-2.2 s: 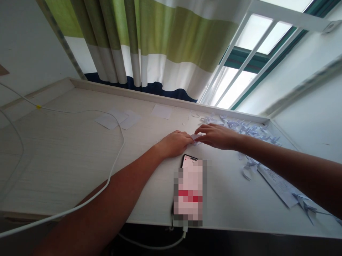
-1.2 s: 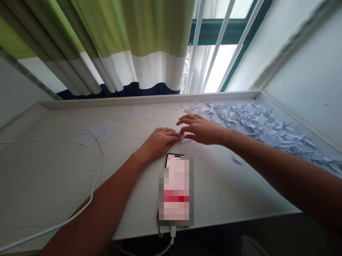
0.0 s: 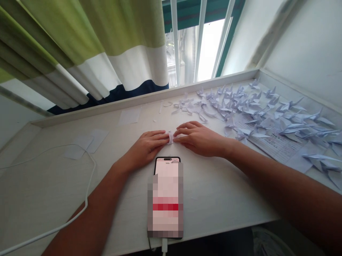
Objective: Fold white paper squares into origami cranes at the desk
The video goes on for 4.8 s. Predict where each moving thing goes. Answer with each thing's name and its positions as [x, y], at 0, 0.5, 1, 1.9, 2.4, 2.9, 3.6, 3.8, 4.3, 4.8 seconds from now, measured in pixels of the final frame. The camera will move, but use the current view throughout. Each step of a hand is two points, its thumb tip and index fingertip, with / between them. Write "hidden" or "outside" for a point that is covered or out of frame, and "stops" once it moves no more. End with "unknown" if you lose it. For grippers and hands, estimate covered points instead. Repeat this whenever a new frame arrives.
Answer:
small white folded origami paper: [170, 138] [172, 135] [178, 137] [176, 138] [174, 138] [173, 140] [174, 140] [172, 138] stops
left hand: [164, 145]/[173, 142] [162, 145]/[177, 139] [167, 144]/[179, 141] [174, 141]/[175, 140] [175, 142]/[169, 139] [175, 142]/[174, 138] [171, 139]/[173, 139] [170, 138]/[172, 139] stops
right hand: [181, 141]/[172, 142] [182, 141]/[172, 141] [184, 132]/[176, 131] [180, 137]/[181, 139] [181, 132]/[184, 136] [182, 137]/[185, 139] [177, 136]/[178, 139] [176, 134]/[177, 137] [174, 133]/[176, 137] [178, 141]/[170, 139]

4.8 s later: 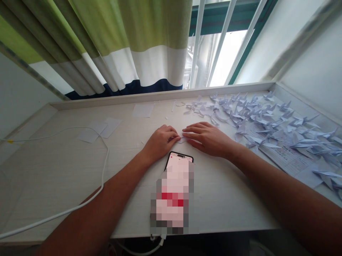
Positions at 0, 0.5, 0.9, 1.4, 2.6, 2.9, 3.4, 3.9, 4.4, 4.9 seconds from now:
small white folded origami paper: [181, 138] [184, 138] [182, 130] [185, 134] [184, 127] [184, 132] [187, 139] [181, 133] [181, 137] [180, 139]
left hand: [180, 137]/[181, 140] [180, 138]/[182, 136] [185, 133]/[177, 132] [186, 134]/[184, 133] [185, 128]/[184, 125] [189, 131]/[189, 133] [193, 137]/[192, 139] [185, 134]/[180, 130] [177, 135]/[179, 134] [179, 140]/[183, 142]
right hand: [189, 140]/[181, 137] [187, 140]/[185, 137] [182, 133]/[181, 124] [186, 127]/[186, 128] [189, 123]/[186, 117] [186, 127]/[188, 130] [185, 126]/[181, 131] [187, 131]/[188, 136] [187, 134]/[183, 130] [182, 140]/[179, 143]

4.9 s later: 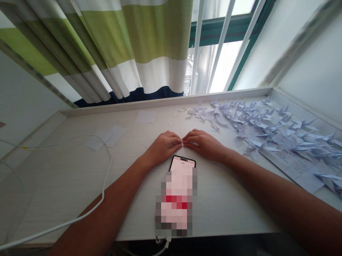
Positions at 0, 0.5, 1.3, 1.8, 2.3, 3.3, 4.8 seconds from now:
left hand: [182, 145]/[185, 146] [180, 142]/[181, 145] [180, 142]/[182, 141] [178, 145]/[183, 143] [179, 144]/[183, 146] [179, 143]/[180, 139] [184, 135]/[183, 135]
right hand: [184, 144]/[182, 147] [185, 141]/[184, 144] [184, 140]/[182, 140] [186, 152]/[180, 150] [185, 146]/[181, 147] [182, 142]/[184, 139] [182, 136]/[182, 134]

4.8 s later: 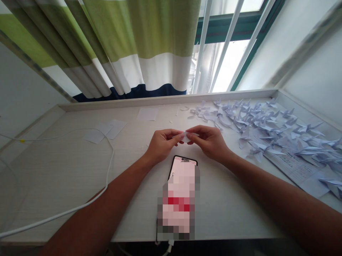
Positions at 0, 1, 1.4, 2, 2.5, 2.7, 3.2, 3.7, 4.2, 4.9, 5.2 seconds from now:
small white folded origami paper: [185, 137] [186, 139] [185, 140] [185, 138] [187, 136] [189, 136] [190, 133] [191, 130] [190, 127] [187, 124] [187, 124]
right hand: [186, 135]/[185, 133] [186, 138]/[186, 137] [185, 134]/[186, 139] [187, 142]/[184, 141] [186, 137]/[187, 138] [186, 138]/[190, 135] [188, 136]/[191, 128] [190, 133]/[191, 123] [189, 133]/[188, 129] [185, 128]/[188, 130] [186, 127]/[187, 130]

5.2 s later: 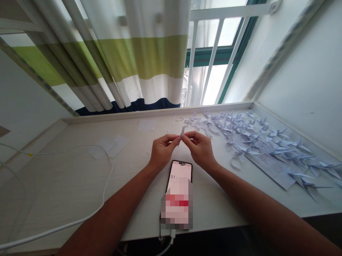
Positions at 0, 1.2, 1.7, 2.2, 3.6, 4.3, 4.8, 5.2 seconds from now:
right hand: [181, 135]/[182, 138] [181, 136]/[181, 137] [179, 137]/[179, 136] [180, 137]/[179, 136] [180, 138]/[181, 135] [181, 136]/[182, 136] [184, 135]/[190, 133] [182, 136]/[187, 136]

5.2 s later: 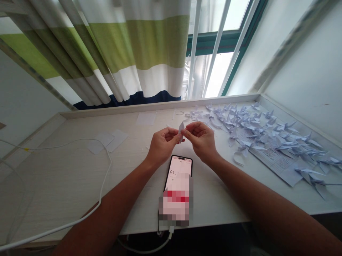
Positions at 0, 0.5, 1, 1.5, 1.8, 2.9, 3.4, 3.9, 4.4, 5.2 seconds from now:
small white folded origami paper: [181, 130] [179, 130] [180, 131] [181, 131] [180, 131] [183, 135] [184, 137] [185, 134] [187, 134] [188, 137]
left hand: [186, 134]/[182, 134] [185, 133]/[180, 133] [186, 135]/[180, 132] [183, 135]/[181, 132] [185, 136]/[181, 132] [187, 140]/[186, 131] [185, 141]/[188, 136] [185, 143]/[191, 139] [186, 145]/[193, 140] [186, 145]/[194, 142]
right hand: [181, 130]/[187, 130] [179, 136]/[181, 134] [179, 138]/[185, 131] [179, 138]/[185, 128] [180, 134]/[180, 132] [182, 131]/[185, 138] [182, 132]/[184, 138] [186, 130]/[186, 135] stops

